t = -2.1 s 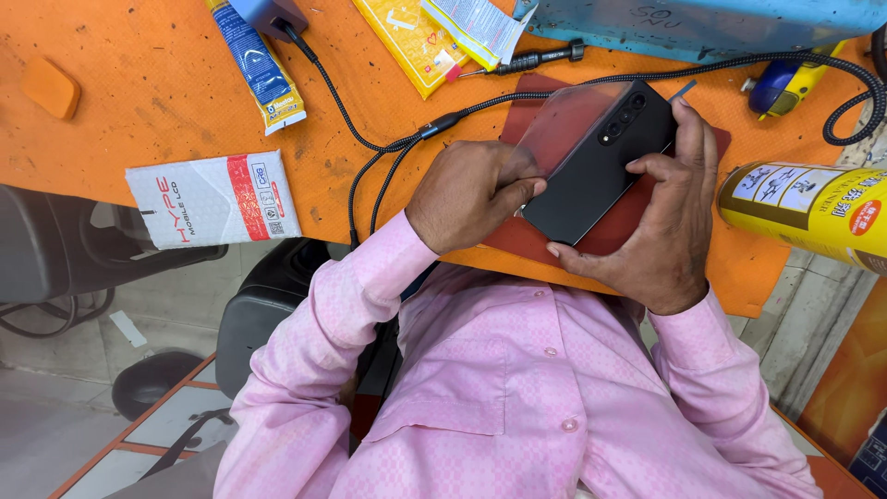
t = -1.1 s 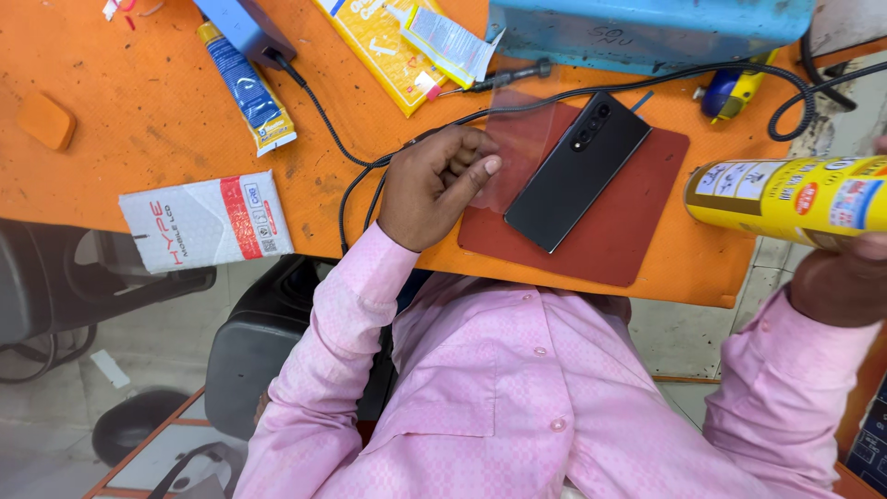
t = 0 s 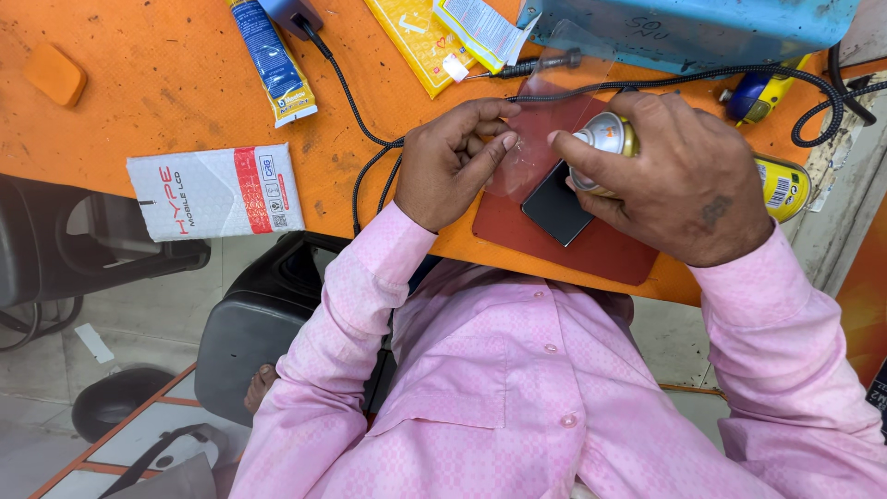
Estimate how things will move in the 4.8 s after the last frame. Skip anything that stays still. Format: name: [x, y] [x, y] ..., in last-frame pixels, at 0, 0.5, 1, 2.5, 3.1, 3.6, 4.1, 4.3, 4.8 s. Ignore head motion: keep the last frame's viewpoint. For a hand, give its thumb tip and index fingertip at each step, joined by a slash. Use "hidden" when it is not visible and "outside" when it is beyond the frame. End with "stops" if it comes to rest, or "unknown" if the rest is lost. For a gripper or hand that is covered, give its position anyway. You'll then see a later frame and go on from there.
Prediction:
black foldable smartphone: [571, 194] [571, 194] [571, 194] [606, 155] stops
clear plastic sheet: [543, 122] [551, 125] [570, 102] [553, 112] [578, 118] [609, 99] [584, 88] [578, 90] [559, 107]
yellow spray can: [610, 152] [814, 200] stops
left hand: [510, 142]/[510, 110] [526, 153]/[524, 127] [538, 170]/[521, 174] [544, 190]/[522, 199] [552, 172]/[540, 184] [570, 145]/[547, 164] [577, 133]/[555, 152] [569, 151]/[553, 157] [549, 182]/[535, 188]
right hand: [578, 182]/[563, 132] [803, 217]/[872, 187] unknown

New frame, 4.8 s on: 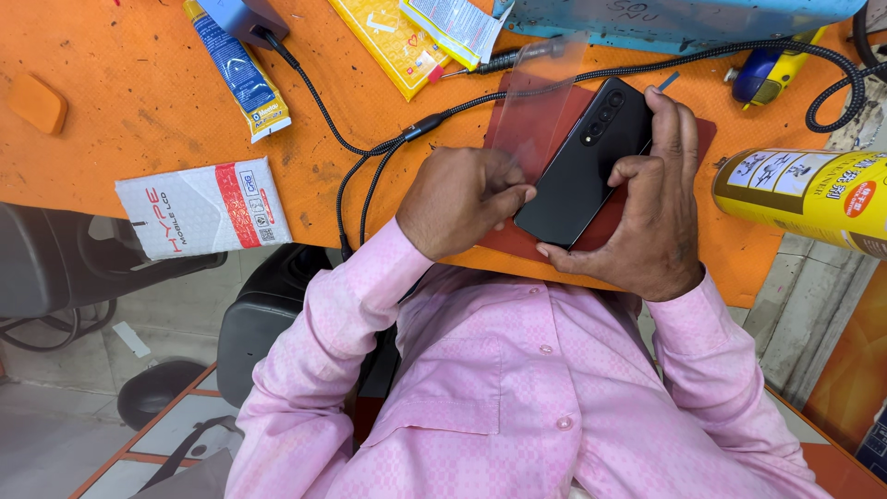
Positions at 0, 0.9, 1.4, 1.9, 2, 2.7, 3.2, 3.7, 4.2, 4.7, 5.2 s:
clear plastic sheet: [536, 111] [574, 73] [592, 51] [578, 86] [557, 109] [492, 138] [497, 129] [474, 121] [461, 121] [470, 113] [476, 82]
yellow spray can: [820, 195] [820, 195] [820, 195] [820, 195] [820, 195] [820, 195] [820, 195] [820, 195] [820, 195] [820, 195] outside
left hand: [531, 193]/[518, 198] [553, 161]/[536, 169] [577, 127]/[555, 143] [551, 177]/[528, 187] [541, 200]/[518, 205] [504, 223]/[505, 232] [509, 208]/[505, 218] [496, 191]/[487, 205] [495, 183]/[488, 195] [485, 146]/[475, 103] [474, 146]/[466, 99]
right hand: [541, 238]/[620, 168] [544, 236]/[619, 170] [543, 235]/[619, 168] [546, 243]/[624, 167] [552, 253]/[621, 158] [574, 232]/[560, 152] [554, 221]/[573, 140] [535, 215]/[576, 149] [533, 205]/[582, 145] [692, 249]/[811, 201] [862, 232]/outside

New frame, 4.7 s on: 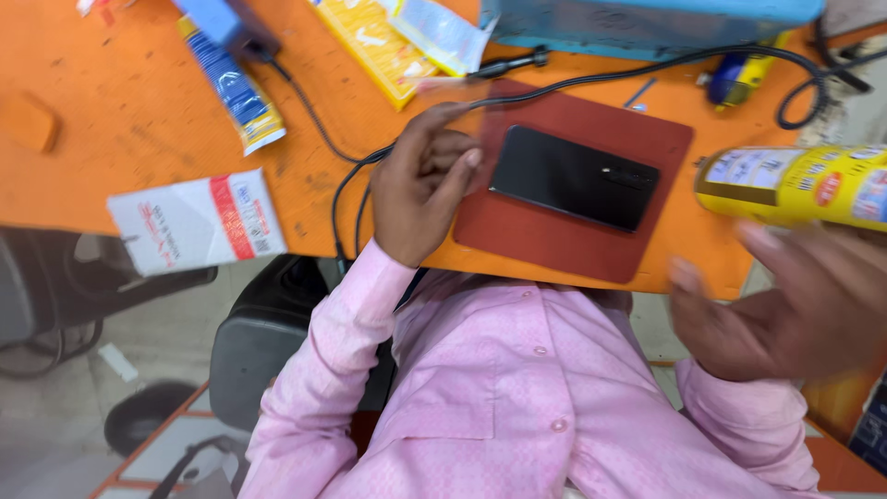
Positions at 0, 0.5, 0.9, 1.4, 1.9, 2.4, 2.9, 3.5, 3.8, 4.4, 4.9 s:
clear plastic sheet: [460, 122] [465, 93] [467, 80] [481, 88] [486, 115] [482, 114] [473, 88] [448, 126] [460, 110] [500, 86] [479, 101]
yellow spray can: [811, 187] [855, 194] [590, 148] [510, 154] [574, 155] [814, 207] [774, 207] stops
left hand: [475, 153]/[465, 112] [464, 153]/[455, 109] [448, 149]/[457, 124] [445, 149]/[456, 129] [444, 151]/[454, 134] [457, 152]/[462, 137] [467, 156]/[462, 131] [467, 170]/[463, 153] [476, 173]/[472, 171] [490, 162]/[477, 179] [485, 167]/[471, 187]
right hand: [676, 246]/[783, 196] [831, 225]/outside [587, 180]/[545, 151] [511, 168]/[489, 149] [586, 183]/[574, 138] [868, 215]/outside unknown

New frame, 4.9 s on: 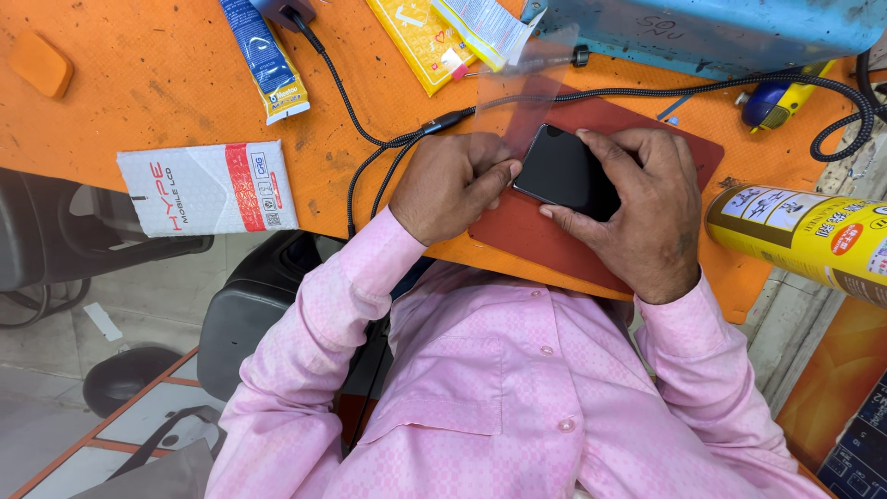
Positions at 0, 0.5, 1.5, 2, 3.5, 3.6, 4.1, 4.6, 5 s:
black foldable smartphone: [588, 182] [586, 181] [587, 182] [584, 182] [580, 207] [579, 208] [586, 210] [560, 196] [559, 195]
clear plastic sheet: [518, 94] [511, 87] [518, 86] [482, 103] [583, 96] [605, 87] [546, 72] [555, 58] [560, 81]
left hand: [516, 164]/[498, 183] [517, 166]/[500, 185] [516, 167]/[502, 183] [510, 170]/[501, 183] [534, 149]/[513, 157] [544, 138]/[525, 135] [540, 159]/[520, 175] [540, 134]/[521, 147] [536, 163]/[514, 172]
right hand: [551, 211]/[587, 136] [551, 210]/[587, 137] [552, 211]/[585, 138] [550, 213]/[583, 139] [568, 285]/[609, 186] [566, 295]/[594, 195] [568, 294]/[572, 171] [533, 284]/[569, 173] [532, 280]/[578, 181]

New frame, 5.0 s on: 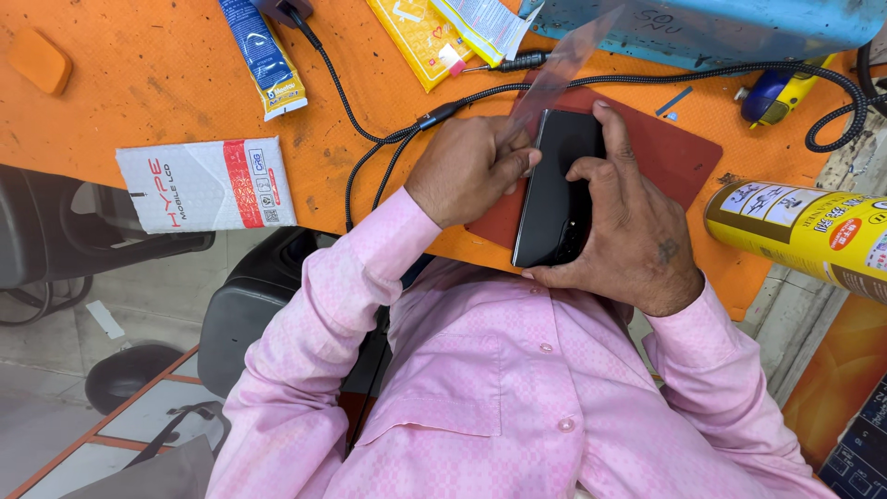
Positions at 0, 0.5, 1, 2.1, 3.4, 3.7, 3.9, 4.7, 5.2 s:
black foldable smartphone: [560, 189] [559, 188] [558, 189] [553, 193] [601, 193] [602, 194] [602, 196] [590, 196] [590, 196]
clear plastic sheet: [561, 75] [544, 138] [541, 186] [509, 154] [633, 125] [616, 133] [621, 117] [598, 105] [594, 90]
yellow spray can: [818, 233] [818, 233] [818, 233] [818, 233] [818, 233] [818, 233] [818, 233] outside [814, 188]
left hand: [537, 158]/[515, 168] [528, 203]/[515, 202] [523, 235]/[500, 235] [513, 235]/[509, 208] [541, 169]/[534, 154] [533, 171]/[521, 158] [536, 173]/[529, 161] [528, 140]/[527, 129] [517, 133]/[528, 105]
right hand: [532, 277]/[579, 176] [532, 272]/[579, 172] [529, 269]/[581, 165] [605, 239]/[564, 160] [575, 238]/[609, 154] [575, 239]/[611, 154] [575, 247]/[627, 160] [846, 252]/outside [722, 200]/[839, 153]

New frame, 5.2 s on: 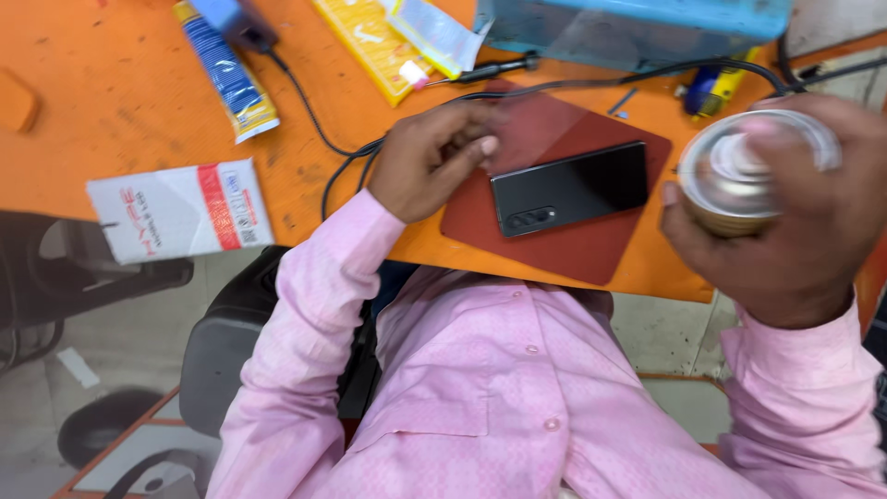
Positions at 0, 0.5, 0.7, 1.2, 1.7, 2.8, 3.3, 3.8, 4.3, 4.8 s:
clear plastic sheet: [554, 104] [549, 102] [551, 101] [565, 101] [560, 116] [579, 133] [598, 183] [550, 122] [575, 126] [508, 119]
yellow spray can: [748, 173] [573, 181] [575, 180] [774, 216] [772, 223] stops
left hand: [489, 146]/[497, 121] [487, 154]/[496, 130] [489, 154]/[497, 129] [503, 164]/[507, 134] [513, 185]/[502, 168] [515, 187]/[500, 179] [522, 184]/[513, 172] [510, 185]/[495, 183] [512, 186]/[496, 178] [500, 186]/[489, 182]
right hand: [677, 192]/[761, 140] [551, 212]/[528, 153] [554, 216]/[529, 151] [791, 215]/[822, 182] [751, 268]/[813, 214] [549, 244]/[581, 165] stops

